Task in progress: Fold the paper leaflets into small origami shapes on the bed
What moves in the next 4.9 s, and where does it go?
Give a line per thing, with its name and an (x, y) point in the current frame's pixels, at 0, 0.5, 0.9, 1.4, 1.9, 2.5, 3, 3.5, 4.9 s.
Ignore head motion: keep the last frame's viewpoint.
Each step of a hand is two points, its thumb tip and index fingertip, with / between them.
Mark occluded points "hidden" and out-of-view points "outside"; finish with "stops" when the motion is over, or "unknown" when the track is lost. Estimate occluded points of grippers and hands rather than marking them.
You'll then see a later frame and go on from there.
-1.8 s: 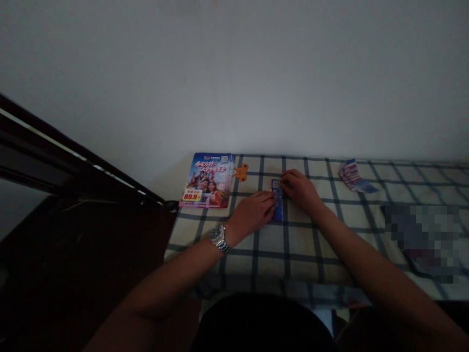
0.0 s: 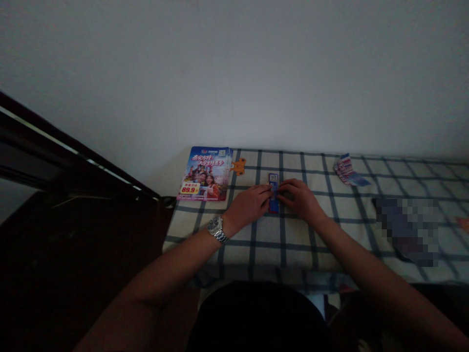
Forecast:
left hand: (269, 201)/(275, 194) (269, 201)/(275, 194) (268, 201)/(274, 194) (271, 203)/(274, 195) (270, 203)/(274, 195) (270, 203)/(274, 195) (270, 204)/(275, 195) (271, 203)/(272, 193) (265, 196)/(268, 187)
right hand: (279, 196)/(276, 192) (278, 210)/(275, 193) (278, 212)/(275, 194) (280, 189)/(279, 188) (279, 173)/(279, 175) (272, 181)/(273, 181) (275, 181)/(271, 180) (278, 187)/(272, 182) (273, 194)/(271, 191)

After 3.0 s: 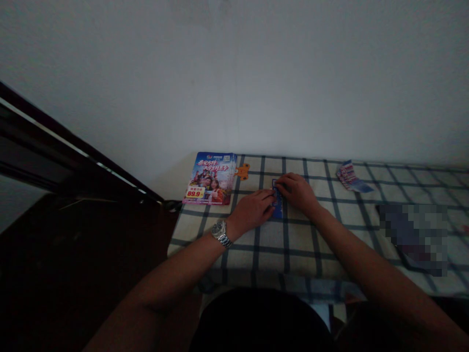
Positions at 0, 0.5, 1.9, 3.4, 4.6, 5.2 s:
folded blue paper leaflet: (277, 199) (275, 199) (271, 194) stops
left hand: (274, 209)/(278, 200) (275, 208)/(276, 198) (269, 201)/(272, 192) (267, 196)/(270, 195) stops
right hand: (279, 186)/(275, 185) (281, 192)/(276, 187) (277, 199)/(275, 196) (274, 203)/(269, 197) (278, 201)/(274, 199) (279, 198)/(277, 198)

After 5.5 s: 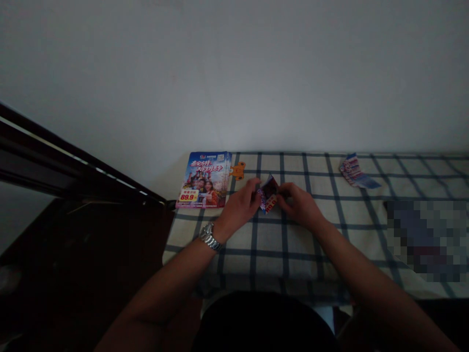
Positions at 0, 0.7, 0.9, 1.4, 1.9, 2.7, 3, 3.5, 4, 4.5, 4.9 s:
left hand: (259, 195)/(261, 182) (259, 200)/(264, 191) (258, 199)/(264, 191) (258, 194)/(265, 184) (255, 194)/(266, 186) (262, 189)/(259, 196) (262, 191)/(258, 197) (262, 190)/(256, 196) (260, 187)/(255, 191) stops

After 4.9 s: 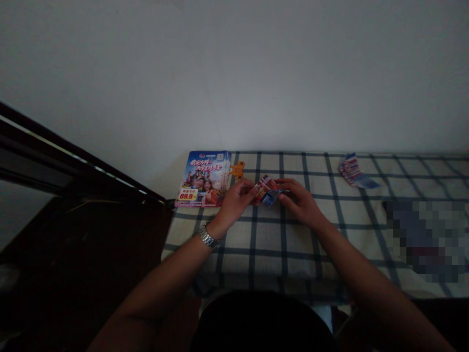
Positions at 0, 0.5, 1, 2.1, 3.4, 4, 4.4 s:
left hand: (261, 188)/(256, 192) (263, 192)/(256, 185) (264, 193)/(257, 183) (266, 198)/(266, 190) (262, 196)/(263, 193) (261, 195)/(263, 193) (266, 199)/(267, 193)
right hand: (278, 198)/(273, 190) (280, 192)/(279, 189) (277, 196)/(279, 188) (273, 197)/(273, 190) (271, 198)/(264, 188) (268, 200)/(264, 193) (276, 194)/(271, 190)

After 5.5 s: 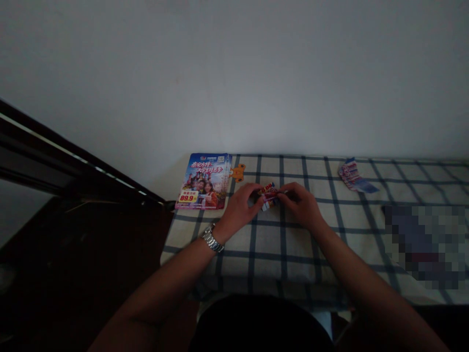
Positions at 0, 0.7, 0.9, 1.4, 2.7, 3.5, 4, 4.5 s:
left hand: (264, 198)/(264, 189) (265, 202)/(271, 193) (267, 204)/(272, 196) (272, 209)/(274, 199) (264, 202)/(262, 196) (262, 200)/(262, 197) stops
right hand: (279, 195)/(280, 193) (283, 192)/(279, 190) (283, 190)/(280, 190) (279, 194)/(280, 191) (271, 204)/(271, 196) (270, 204)/(266, 195) stops

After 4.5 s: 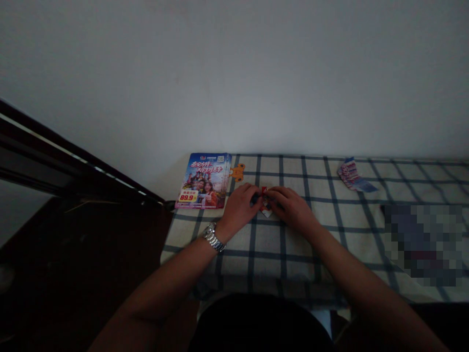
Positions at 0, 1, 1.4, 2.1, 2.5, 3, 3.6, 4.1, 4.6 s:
left hand: (261, 198)/(261, 196) (260, 199)/(261, 196) (263, 201)/(265, 196) (268, 206)/(270, 197) (263, 199)/(264, 193) (264, 197)/(265, 192) (263, 194)/(261, 192) (263, 193)/(259, 192) (261, 190)/(259, 193)
right hand: (271, 203)/(262, 194) (270, 204)/(263, 197) (273, 201)/(267, 197) (275, 198)/(272, 195) (278, 196)/(275, 193) (277, 195)/(278, 184) (280, 193)/(281, 191) stops

